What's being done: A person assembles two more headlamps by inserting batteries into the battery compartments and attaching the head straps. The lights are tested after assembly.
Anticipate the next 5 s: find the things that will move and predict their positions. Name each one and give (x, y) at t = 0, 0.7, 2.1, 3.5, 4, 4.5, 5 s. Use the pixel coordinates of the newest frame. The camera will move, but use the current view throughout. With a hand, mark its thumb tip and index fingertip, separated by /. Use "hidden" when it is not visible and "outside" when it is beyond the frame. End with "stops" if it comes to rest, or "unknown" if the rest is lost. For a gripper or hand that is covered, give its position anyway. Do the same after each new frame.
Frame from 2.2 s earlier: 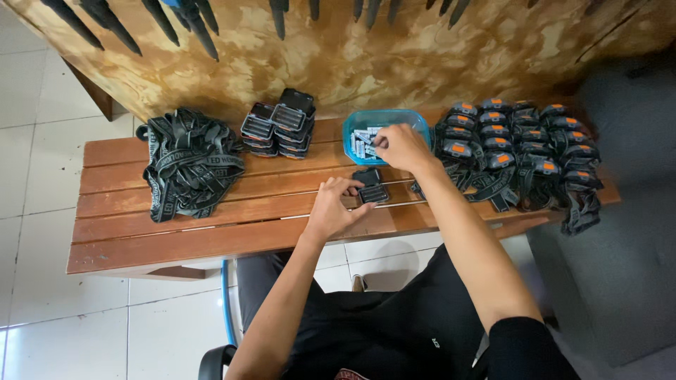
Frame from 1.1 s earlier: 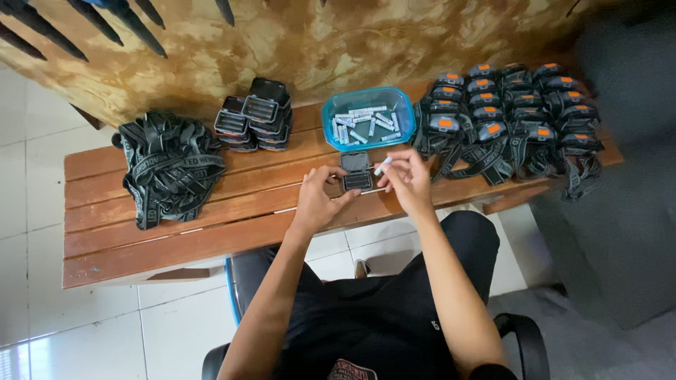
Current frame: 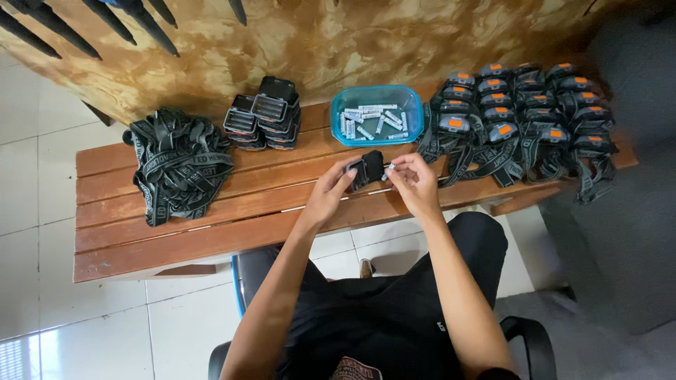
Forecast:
grey and black headlamp body: (365, 171) (356, 176) (345, 173) (342, 170) (342, 173) (349, 179) (349, 180)
white AAA battery: (389, 171) (362, 168) (344, 175) (346, 169) hidden hidden hidden
white AAA battery: hidden hidden hidden (380, 110) (383, 166) (364, 177) (357, 178)
left hand: (353, 172)/(359, 155) (351, 170)/(359, 157) (357, 174)/(348, 170) (345, 166)/(339, 153) (344, 169)/(333, 159) (364, 173)/(358, 168) (365, 177)/(359, 177)
right hand: (389, 171)/(395, 162) (364, 168)/(364, 164) (380, 167)/(381, 166) (376, 115)/(373, 104) (384, 166)/(389, 155) (366, 178)/(370, 171) (361, 181)/(360, 177)

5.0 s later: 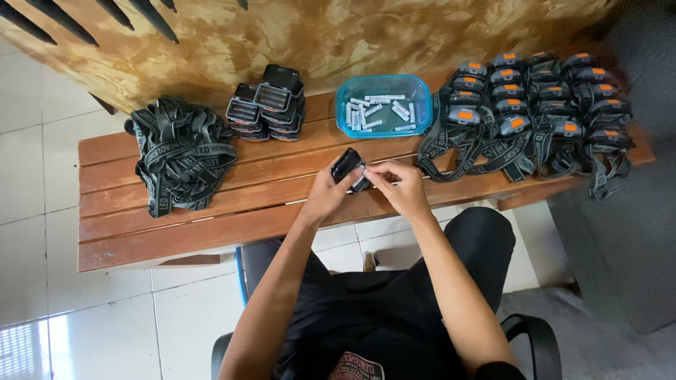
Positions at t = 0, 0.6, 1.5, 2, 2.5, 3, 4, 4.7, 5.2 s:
white AAA battery: hidden hidden (347, 169) (344, 170) (342, 165) (357, 163) (358, 167) (360, 175) (362, 173)
white AAA battery: (361, 171) (359, 175) (350, 172) (347, 174) (347, 167) (362, 163) (364, 166) (366, 174) (368, 173)
white AAA battery: hidden hidden hidden hidden (397, 114) (410, 158) (372, 171) stops
left hand: (370, 170)/(363, 170) (371, 178)/(365, 174) (353, 154)/(354, 156) (333, 153)/(350, 157) (322, 149)/(337, 145) (346, 162)/(350, 151) (351, 165)/(355, 150) (343, 171)/(358, 155) (331, 164)/(362, 152)
right hand: (365, 174)/(364, 170) (365, 181)/(371, 174) (384, 123)/(385, 122) (371, 125)/(372, 122) (399, 118)/(393, 104) (413, 159)/(415, 146) (369, 183)/(369, 174) (368, 189)/(377, 150) (369, 185)/(370, 163)

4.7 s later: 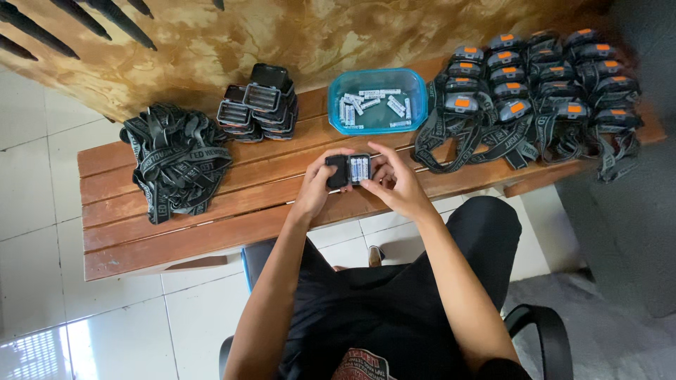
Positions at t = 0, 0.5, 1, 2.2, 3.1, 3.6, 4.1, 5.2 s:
grey and black headlamp body: (352, 170) (353, 170) (357, 171) (361, 173) (401, 158) (397, 159) stops
left hand: (336, 167)/(352, 150) (324, 161)/(356, 147) (357, 172)/(348, 153) (353, 168)/(350, 158) stops
right hand: (363, 184)/(370, 144) (364, 180)/(364, 157) (351, 195)/(356, 150) (364, 176)/(361, 161) (385, 166)/(405, 149) (382, 168)/(402, 153) (379, 168)/(400, 152) (376, 170)/(398, 154)

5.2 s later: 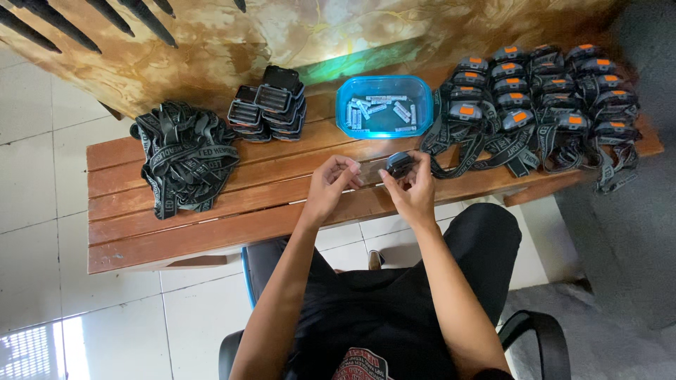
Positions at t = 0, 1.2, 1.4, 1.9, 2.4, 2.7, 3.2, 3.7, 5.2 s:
grey and black headlamp body: (399, 165) (401, 164) (401, 164) (396, 164) (390, 164) (378, 172) (365, 174) (362, 183) (363, 169)
left hand: (357, 166)/(356, 165) (358, 167)/(357, 166) (358, 167)/(357, 165) (357, 168)/(361, 168) (356, 167)/(360, 167) (368, 175)/(368, 156) (356, 168)/(357, 156) (352, 162)/(359, 164) (152, 142)/(149, 141)
right hand: (382, 173)/(404, 158) (382, 172)/(404, 158) (383, 172)/(405, 158) (381, 172)/(400, 157) (383, 174)/(399, 150) (368, 183)/(387, 161) (365, 184)/(378, 161) (363, 189)/(370, 174) (364, 178)/(379, 163)

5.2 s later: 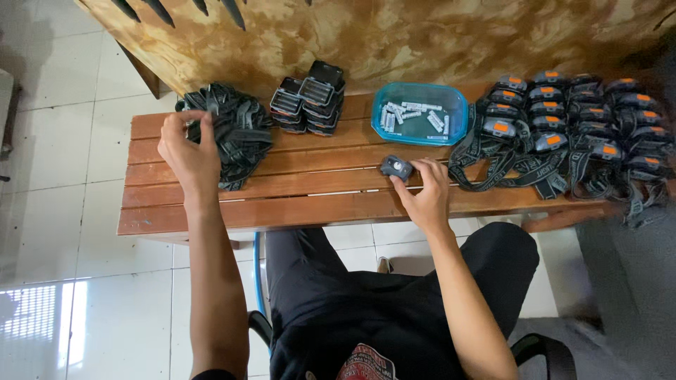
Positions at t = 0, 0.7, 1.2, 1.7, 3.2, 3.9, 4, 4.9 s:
black head strap with grey lettering: hidden (342, 188) (380, 203) (437, 206) (423, 213) (444, 211) (440, 212) (445, 232)
left hand: (204, 116)/(203, 114) (341, 155)/(342, 141) (354, 172)/(359, 152) (390, 239)/(387, 196) (369, 198)/(380, 190) (412, 243)/(418, 211) (410, 241)/(411, 207) (421, 223)/(414, 262)
right hand: (393, 178)/(409, 165) (412, 177)/(422, 161) (414, 195)/(412, 188) (515, 179)/(525, 164) (443, 224)/(453, 188) (489, 202)/(486, 178) (496, 200)/(498, 177) (461, 220)/(460, 244)

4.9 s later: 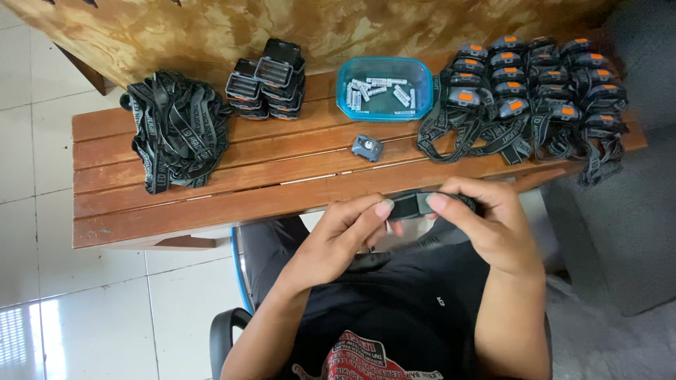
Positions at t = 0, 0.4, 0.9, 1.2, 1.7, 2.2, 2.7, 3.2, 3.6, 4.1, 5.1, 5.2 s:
black head strap with grey lettering: (414, 208) (418, 213) (409, 217) (409, 207) (396, 224) (382, 222) (380, 225) (370, 206) (366, 209) (378, 202) (281, 173) (274, 169)
left hand: (389, 202)/(386, 242) (384, 210)/(376, 259) (381, 232)/(400, 251) (398, 233)/(405, 256) (390, 222)/(391, 260) (396, 226)/(391, 239) (391, 219)/(396, 235) (379, 204)/(392, 213) (357, 194)/(384, 199) (339, 214)/(332, 181) (175, 135)/(164, 133) (199, 137)/(174, 141)
right hand: (429, 194)/(431, 218) (448, 200)/(451, 220) (445, 187)/(437, 169) (406, 217)/(396, 209) (433, 188)/(435, 190) (429, 181)/(429, 155) (417, 183)/(412, 193) (422, 156)/(427, 183) (394, 207)/(373, 172) (430, 220)/(435, 197) (279, 178)/(271, 159) (275, 178)/(264, 154)

